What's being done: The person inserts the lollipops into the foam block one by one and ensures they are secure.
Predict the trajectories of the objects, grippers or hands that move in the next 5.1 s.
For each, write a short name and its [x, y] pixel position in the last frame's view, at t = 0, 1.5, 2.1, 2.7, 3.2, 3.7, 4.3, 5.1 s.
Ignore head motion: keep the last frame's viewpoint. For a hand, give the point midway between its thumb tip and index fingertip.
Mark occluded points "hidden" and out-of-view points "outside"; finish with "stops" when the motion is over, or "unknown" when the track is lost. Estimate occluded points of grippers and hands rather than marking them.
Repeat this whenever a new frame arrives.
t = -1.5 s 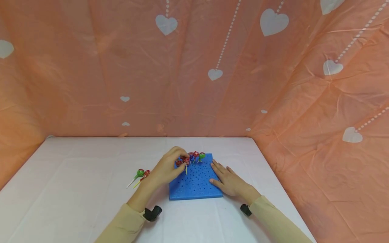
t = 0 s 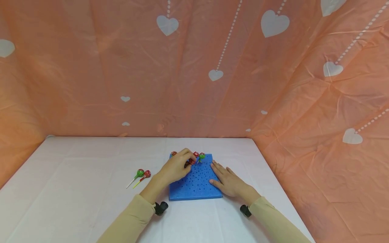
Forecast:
green lollipop: [139, 174] [139, 174] [139, 174] [139, 174] [139, 174] [140, 172] [139, 170] [145, 157]
left hand: [192, 164] [189, 162] [174, 159] [150, 158] [137, 167] [140, 172] [140, 169] [145, 157]

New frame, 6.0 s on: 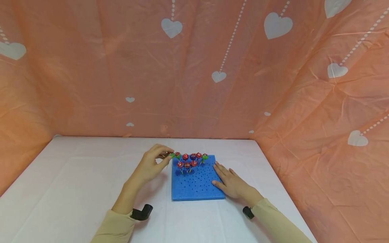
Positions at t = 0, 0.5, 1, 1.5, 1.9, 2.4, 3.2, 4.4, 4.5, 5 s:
green lollipop: [171, 157] [182, 159] [193, 160] [199, 160] [201, 161] [201, 162] [200, 164] stops
left hand: [170, 156] [182, 157] [191, 159] [196, 159] [199, 161] [199, 163] [199, 166] [196, 163] [193, 163] [180, 159]

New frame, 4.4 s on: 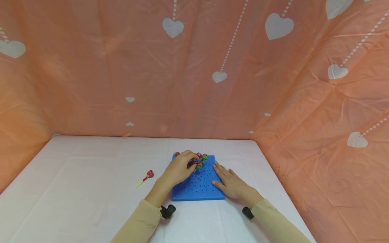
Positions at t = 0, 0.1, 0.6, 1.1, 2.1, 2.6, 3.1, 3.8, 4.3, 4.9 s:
red lollipop with yellow stick: [149, 175] [149, 175] hidden hidden [149, 172] [150, 170] [153, 166] [168, 163] [179, 165] [192, 164]
left hand: [196, 163] [194, 163] [180, 159] [165, 161] [151, 175] [151, 172] [155, 168] [168, 164] [178, 164] [192, 163]

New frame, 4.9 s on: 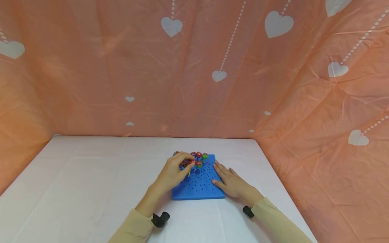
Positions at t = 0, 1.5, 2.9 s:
red lollipop with yellow stick: [192, 163] [204, 162] hidden
left hand: [192, 162] [205, 161] unknown

